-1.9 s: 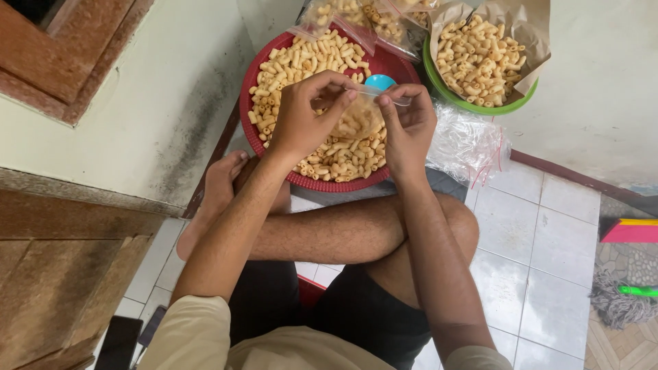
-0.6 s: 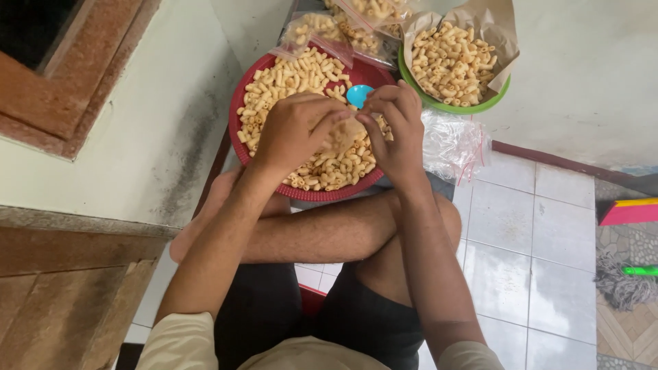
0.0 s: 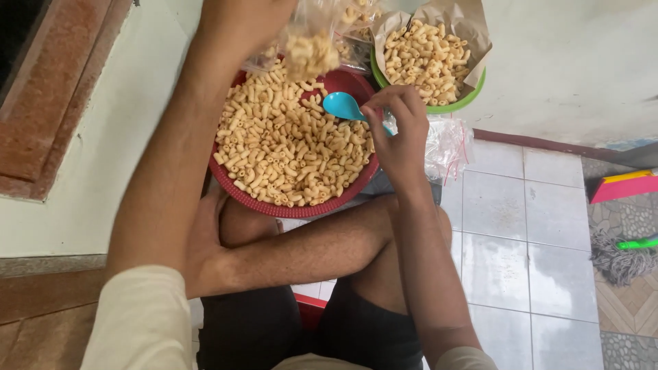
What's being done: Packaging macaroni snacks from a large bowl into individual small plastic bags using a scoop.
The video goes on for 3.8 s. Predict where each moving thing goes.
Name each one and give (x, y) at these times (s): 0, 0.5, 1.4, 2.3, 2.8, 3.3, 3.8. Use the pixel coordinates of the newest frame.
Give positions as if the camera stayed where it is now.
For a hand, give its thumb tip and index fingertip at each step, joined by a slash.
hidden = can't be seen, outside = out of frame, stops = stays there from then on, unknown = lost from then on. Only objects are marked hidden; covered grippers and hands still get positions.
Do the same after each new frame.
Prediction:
clear zip bag of macaroni snacks: (309, 43) (321, 32) (337, 16) stops
small clear zip bag: hidden hidden hidden hidden (452, 127) (435, 102) (296, 136)
right hand: (362, 106)/(369, 109) (364, 112)/(370, 112) (404, 112)/(406, 107) (435, 137)/(455, 120) (445, 137)/(464, 122) (438, 112)/(438, 91) (321, 120)/(324, 99)

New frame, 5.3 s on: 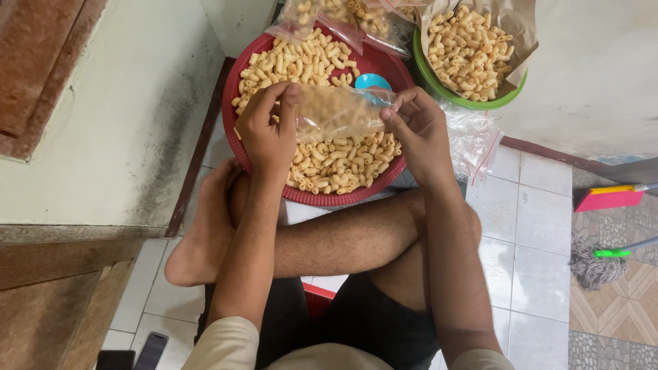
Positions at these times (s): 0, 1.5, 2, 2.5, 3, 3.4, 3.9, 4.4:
small clear zip bag: (337, 112) (323, 86) (327, 87) (330, 87) (328, 84) stops
blue plastic scoop: (372, 84) (383, 87) (391, 79) (388, 63) (402, 51) (360, 88) (374, 49) (391, 84)
left hand: (290, 84)/(296, 85) (337, 103)/(321, 50) (344, 111)/(320, 54) (341, 108)/(326, 49) (340, 91)/(315, 52) (341, 90)/(315, 50) (341, 88)/(317, 61) (339, 86)/(314, 51)
right hand: (378, 108)/(390, 110) (411, 111)/(413, 95) (411, 98)/(406, 81) (408, 86)/(406, 75) (417, 83)/(417, 63) (378, 107)/(376, 94) (395, 87)/(391, 60) (405, 103)/(403, 90)

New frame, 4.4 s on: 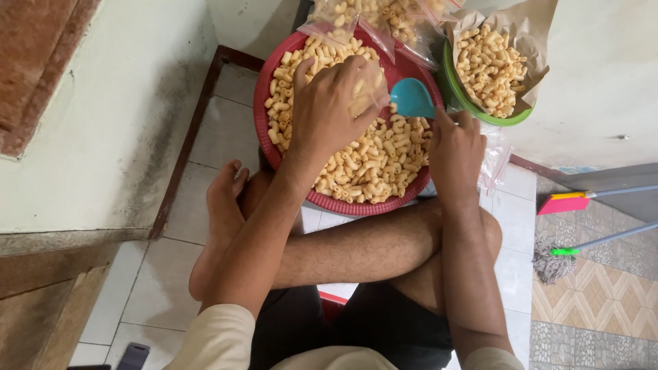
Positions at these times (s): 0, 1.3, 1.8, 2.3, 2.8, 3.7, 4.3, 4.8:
small clear zip bag: (369, 90) (364, 90) (367, 92) (367, 90) (362, 84) (366, 81) (364, 79) (362, 76)
blue plastic scoop: (412, 98) (387, 89) (419, 63) (428, 66) (390, 100) (424, 79) (402, 92) (384, 105)
right hand: (436, 121)/(435, 108) (421, 122)/(413, 95) (453, 119)/(447, 88) (459, 121)/(455, 85) (429, 127)/(420, 110) (453, 115)/(451, 93) (431, 119)/(426, 102) (425, 125)/(414, 111)

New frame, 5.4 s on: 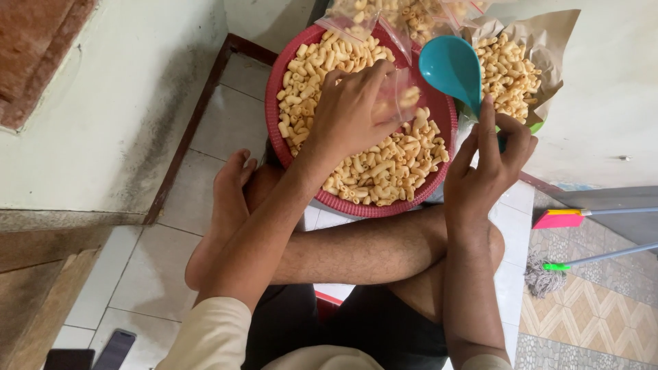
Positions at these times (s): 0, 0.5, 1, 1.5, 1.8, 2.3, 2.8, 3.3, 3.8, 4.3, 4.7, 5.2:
small clear zip bag: (397, 100) (364, 60) (362, 64) (382, 83) (384, 84) (394, 99) (386, 88) (387, 93) (389, 96) (379, 78) (375, 79) (387, 91)
blue plastic scoop: (450, 69) (403, 100) (383, 127) (403, 118) (405, 117) (442, 71) (422, 101) (426, 91) (455, 71) (423, 88) (402, 103) (442, 62)
left hand: (411, 115)/(392, 70) (392, 70)/(366, 30) (383, 74)/(361, 29) (401, 99)/(382, 46) (401, 101)/(386, 51) (403, 111)/(392, 72) (400, 102)/(385, 61) (403, 108)/(386, 65) (400, 112)/(385, 73) (398, 90)/(379, 53) (395, 90)/(375, 52) (400, 107)/(386, 64)
right hand: (484, 135)/(488, 96) (433, 128)/(430, 113) (424, 142)/(414, 124) (426, 142)/(423, 127) (440, 137)/(430, 127) (461, 128)/(472, 99) (440, 134)/(442, 120) (462, 128)/(455, 118) (476, 128)/(482, 102) (438, 124)/(439, 108) (434, 133)/(427, 117) (467, 126)/(471, 96)

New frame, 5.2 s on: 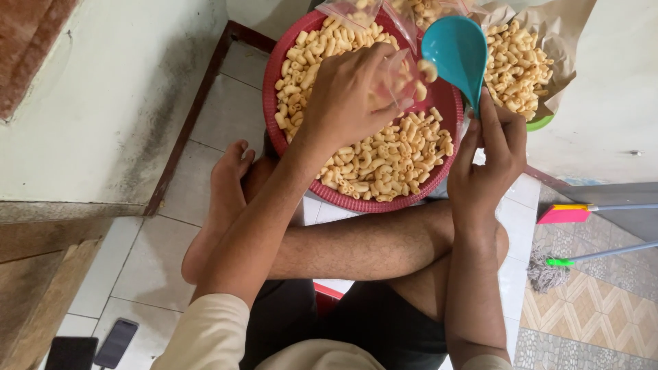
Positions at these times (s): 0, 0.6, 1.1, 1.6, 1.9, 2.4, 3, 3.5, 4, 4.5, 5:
small clear zip bag: (395, 83) (387, 62) (386, 73) (398, 80) (390, 69) (389, 75) (392, 73) (391, 71) (392, 73) (395, 81) (398, 84)
blue plastic scoop: (454, 52) (426, 74) (436, 74) (479, 47) (414, 108) (436, 83) (484, 60) (403, 190) (451, 112) (433, 105) (457, 77)
left hand: (408, 100)/(395, 54) (410, 77)/(391, 32) (409, 87)/(391, 39) (415, 100)/(400, 50) (411, 85)/(392, 38) (412, 90)/(393, 41) (409, 89)/(392, 43) (406, 86)/(390, 38) (406, 89)/(395, 40) (410, 99)/(400, 41) (409, 104)/(401, 50)
right hand: (479, 122)/(485, 89) (444, 114)/(442, 95) (476, 124)/(466, 106) (499, 124)/(503, 89) (450, 138)/(442, 119) (477, 128)/(468, 106) (513, 124)/(515, 97) (453, 210)/(437, 190) (476, 148)/(476, 129) (466, 142)/(461, 129) (485, 134)/(481, 116)

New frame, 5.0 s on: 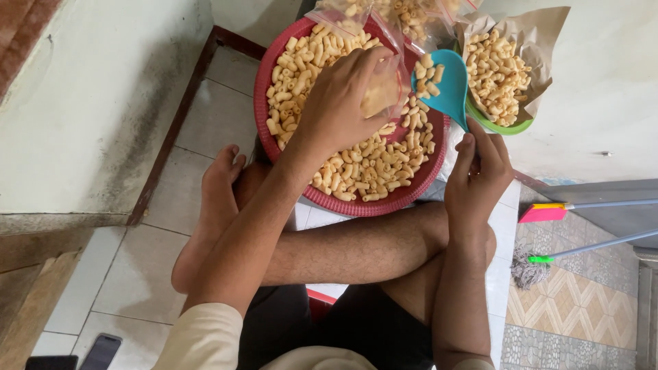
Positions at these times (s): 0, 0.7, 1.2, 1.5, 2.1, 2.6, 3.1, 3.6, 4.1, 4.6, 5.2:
blue plastic scoop: (442, 82) (444, 83) (409, 115) (420, 109) (439, 81) (448, 73) (389, 123) (437, 78) (442, 76) (392, 123) (442, 68)
left hand: (396, 108)/(388, 56) (392, 100)/(387, 57) (397, 103)/(390, 57) (393, 106)/(391, 59) (388, 108)/(387, 63) (386, 101)/(387, 65) (394, 92)/(384, 57) (385, 103)/(383, 63) (380, 95)/(381, 59) (383, 98)/(381, 58) (379, 103)/(379, 59)
right hand: (469, 136)/(465, 119) (468, 140)/(470, 116) (437, 150)/(433, 129) (440, 149)/(437, 130) (465, 142)/(463, 114) (468, 141)/(470, 108) (418, 151)/(410, 133) (465, 142)/(461, 114) (466, 143)/(467, 111) (422, 150)/(414, 133) (466, 143)/(473, 108)

